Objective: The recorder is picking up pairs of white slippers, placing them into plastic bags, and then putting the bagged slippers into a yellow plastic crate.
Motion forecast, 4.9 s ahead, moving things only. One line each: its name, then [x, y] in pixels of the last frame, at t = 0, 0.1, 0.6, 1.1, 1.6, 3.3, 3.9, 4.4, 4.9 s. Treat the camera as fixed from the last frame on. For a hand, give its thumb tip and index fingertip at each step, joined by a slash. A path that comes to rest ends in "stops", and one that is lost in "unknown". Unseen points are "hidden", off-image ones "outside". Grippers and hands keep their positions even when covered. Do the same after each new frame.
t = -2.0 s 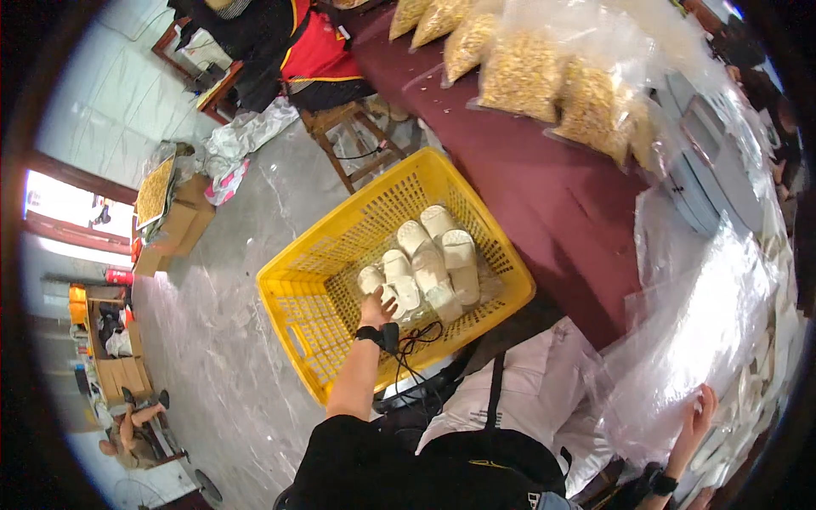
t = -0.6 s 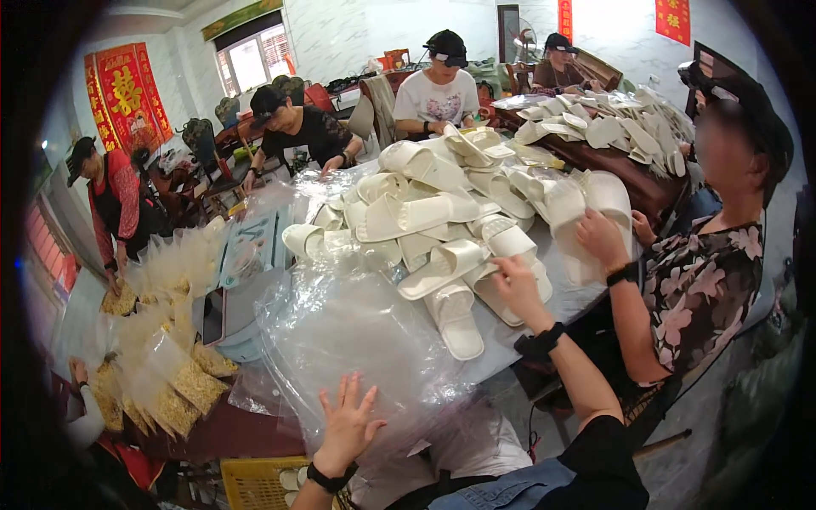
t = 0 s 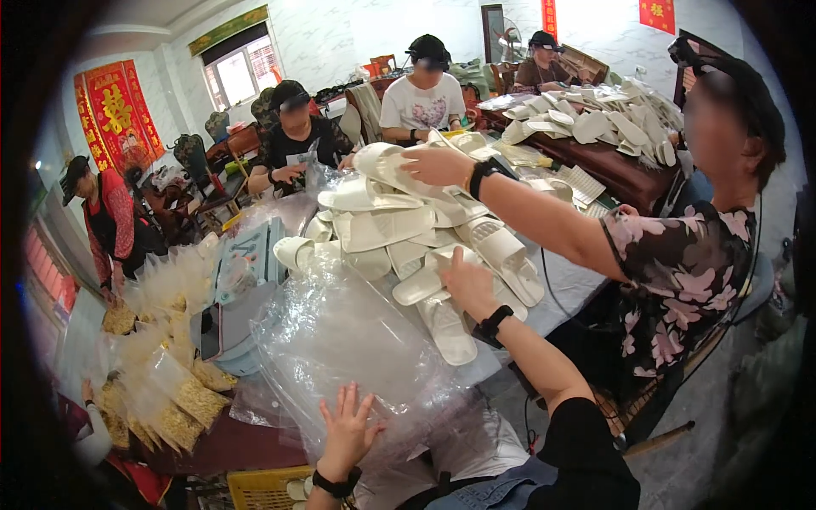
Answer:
pair of white slippers: [446, 268] [449, 267] [492, 271] [492, 269] [510, 288] [432, 348] [426, 365] [463, 346] [400, 405]
clear plastic bag: [347, 351] [347, 351] [347, 351] [347, 351] [350, 354] [308, 333] [281, 341] [330, 340] [326, 341]
right hand: [447, 274]/[455, 257] [451, 268]/[462, 255] [493, 267]/[505, 258] [510, 267]/[504, 240] [525, 281]/[527, 255] [463, 345]/[442, 333] [444, 360]/[418, 355] [497, 344]/[482, 328] [437, 392]/[409, 394]

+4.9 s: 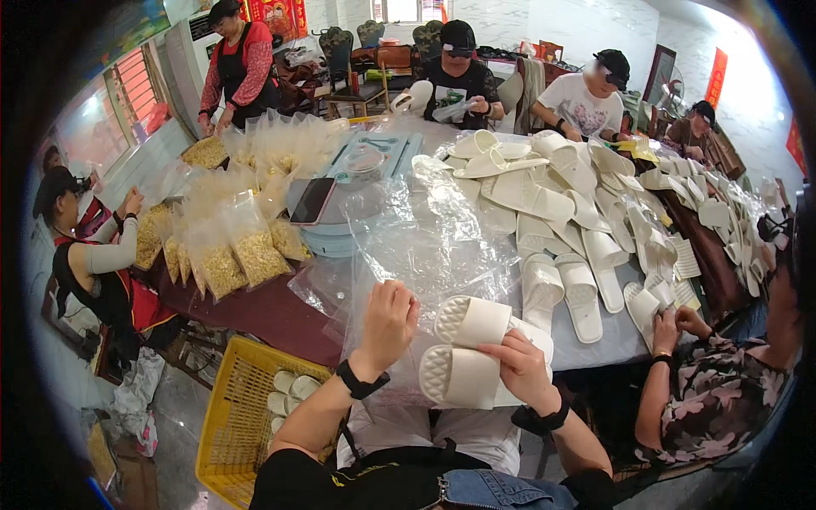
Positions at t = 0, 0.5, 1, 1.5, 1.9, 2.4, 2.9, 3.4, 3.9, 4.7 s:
pair of white slippers: [478, 351] [489, 314] [452, 279] [419, 273] [418, 274] [422, 277] stops
clear plastic bag: [431, 261] [442, 283] [433, 289] [422, 293] [428, 293] [432, 298] [427, 298] [427, 298] [430, 299] [432, 284]
left hand: [415, 307]/[411, 302] [446, 335]/[445, 330] [472, 367]/[470, 362] [459, 386]/[458, 376] [423, 367]/[433, 337] [409, 363]/[424, 346] [380, 369]/[396, 360] [383, 382]/[383, 365] [388, 361]/[383, 357] [428, 351]/[431, 311]
right hand: [502, 357]/[482, 346] [510, 316]/[500, 299] [475, 290]/[470, 268] [430, 279]/[424, 251] [471, 318]/[457, 287] [550, 301]/[525, 284] [517, 327]/[484, 313] [499, 327]/[494, 321] [496, 290]/[494, 291] [493, 296]/[501, 298]

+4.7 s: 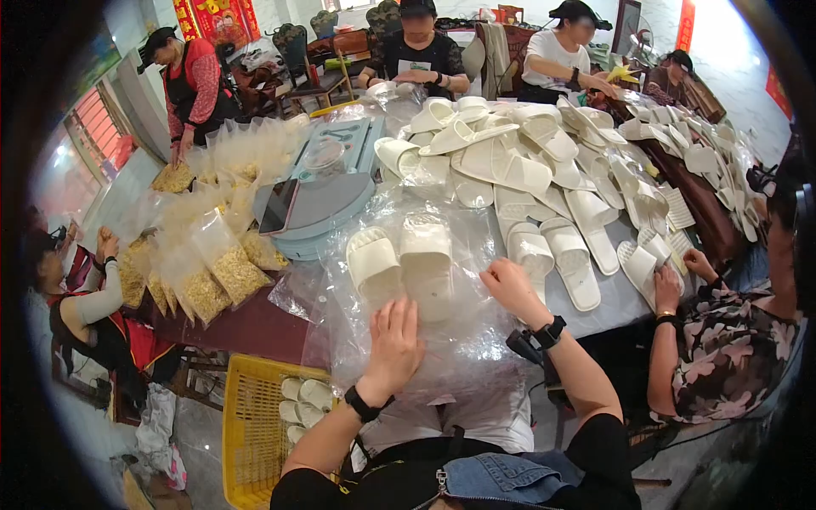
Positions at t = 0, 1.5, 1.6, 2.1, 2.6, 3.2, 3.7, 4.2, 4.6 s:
pair of white slippers: [402, 264] [232, 425] [250, 444] [305, 484] [349, 481] [357, 494] [357, 494] [357, 494] hidden
clear plastic bag: [411, 274] [214, 415] [237, 436] [305, 483] [350, 481] [357, 494] [357, 494] [357, 494] hidden
bagged pair of white slippers: hidden [308, 448] [308, 448] [308, 448] [308, 448] [319, 449] [341, 460] [317, 432] hidden
left hand: [420, 341]/[415, 302] [211, 441]/[210, 433] [229, 452]/[231, 447] [309, 485]/[296, 478] [341, 468]/[332, 465] [327, 441]/[308, 436] [351, 443]/[339, 448] [307, 416]/[302, 409] [367, 383]/[361, 353]
right hand: [477, 275]/[487, 275] [449, 321]/[425, 305] [454, 316]/[428, 301] [472, 299]/[461, 268] [494, 286]/[474, 265] unknown

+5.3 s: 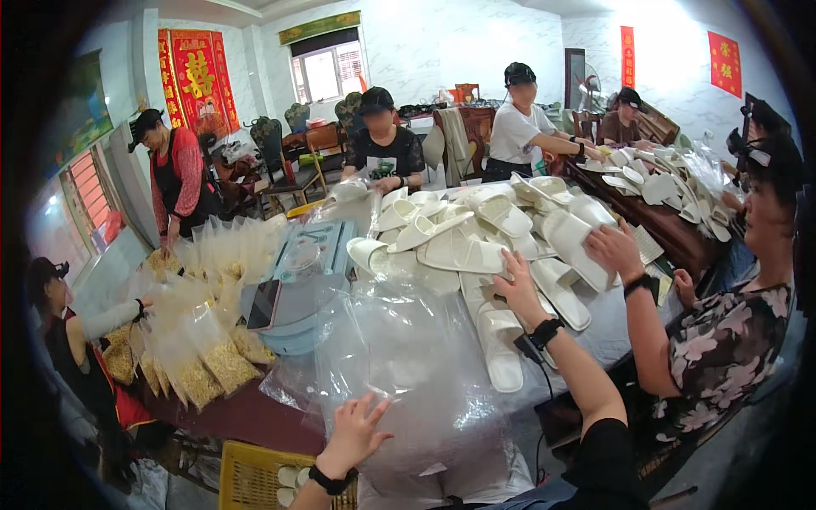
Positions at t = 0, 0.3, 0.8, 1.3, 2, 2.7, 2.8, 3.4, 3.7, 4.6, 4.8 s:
pair of white slippers: [465, 255] [456, 256] [485, 261] [468, 339] [461, 334] [496, 308] [473, 327] [489, 315] stops
left hand: [388, 438]/[387, 404] [389, 442]/[390, 411] [389, 441]/[390, 411] [387, 440]/[390, 410] [385, 423]/[368, 392] [411, 440]/[420, 420] [408, 434]/[408, 411] [404, 424]/[387, 391] [387, 414]/[376, 384] [371, 396]/[377, 357] [382, 390]/[384, 356]
right hand: [489, 283]/[495, 254] [494, 266]/[499, 253] [534, 290]/[526, 276] [510, 339]/[507, 323] [482, 346]/[470, 345] [519, 336]/[512, 316] [505, 351]/[498, 335] [488, 319]/[482, 306] [454, 339]/[440, 327] [421, 385]/[412, 392] [451, 396]/[436, 399]

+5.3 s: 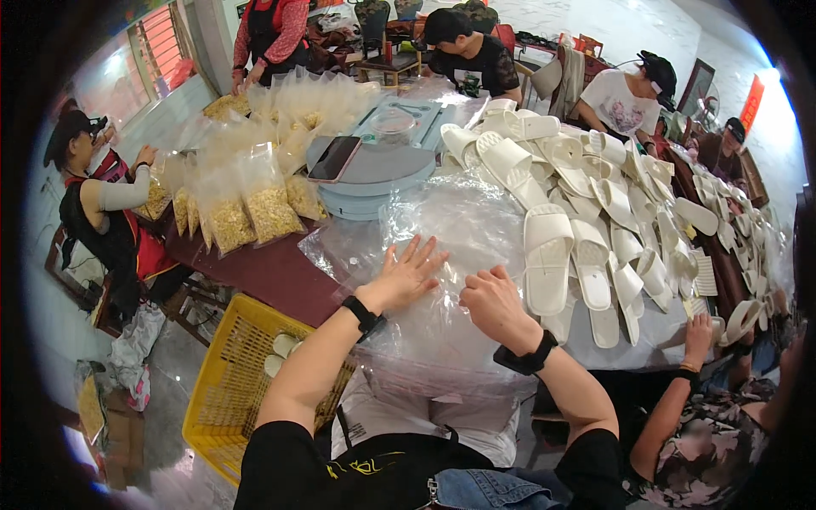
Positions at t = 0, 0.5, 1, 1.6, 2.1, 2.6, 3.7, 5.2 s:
pair of white slippers: [565, 259] [565, 259] [561, 262] [582, 242] [505, 394] [499, 326] [456, 269] [459, 261]
clear plastic bag: [450, 274] [451, 280] [449, 271] [454, 270] [462, 261] [467, 266] [457, 279] [458, 279]
right hand: [472, 304]/[468, 304] [541, 340]/[523, 336] [570, 284]/[572, 272] [587, 261]/[585, 248] [533, 416]/[518, 399] [494, 343]/[493, 336] [466, 304]/[467, 291] [562, 320]/[533, 294]

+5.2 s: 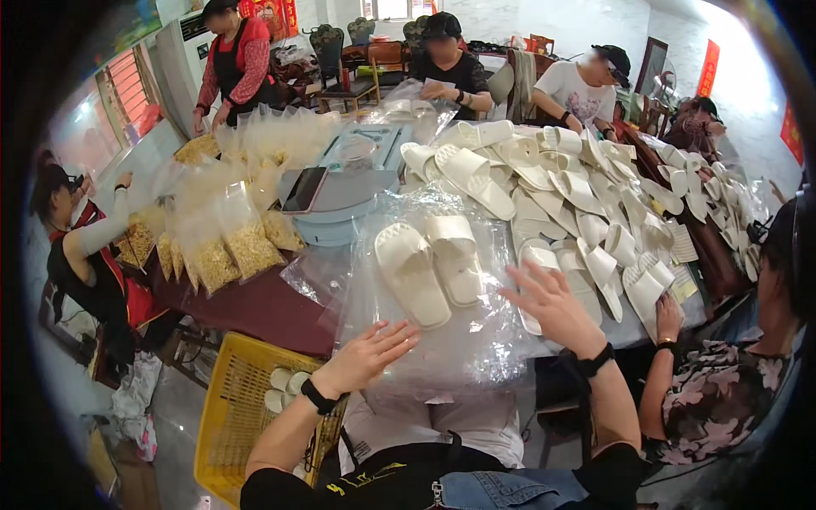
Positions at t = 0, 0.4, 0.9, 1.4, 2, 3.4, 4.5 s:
pair of white slippers: [431, 268] [431, 268] [431, 268] [432, 273] [435, 268] [211, 376] [295, 418]
clear plastic bag: [436, 287] [436, 287] [435, 291] [433, 288] [435, 278] [206, 360] [298, 419]
left hand: [383, 361]/[417, 339] [387, 363]/[397, 342] [379, 345]/[387, 333] [373, 315]/[369, 291] [456, 347]/[472, 310] [190, 392]/[196, 385] [322, 438]/[305, 432]
right hand: [541, 309]/[507, 290] [524, 325]/[506, 322] [514, 312]/[508, 313] [498, 293]/[503, 302] [500, 293]/[500, 286] [478, 302]/[470, 282] [506, 293]/[496, 275]

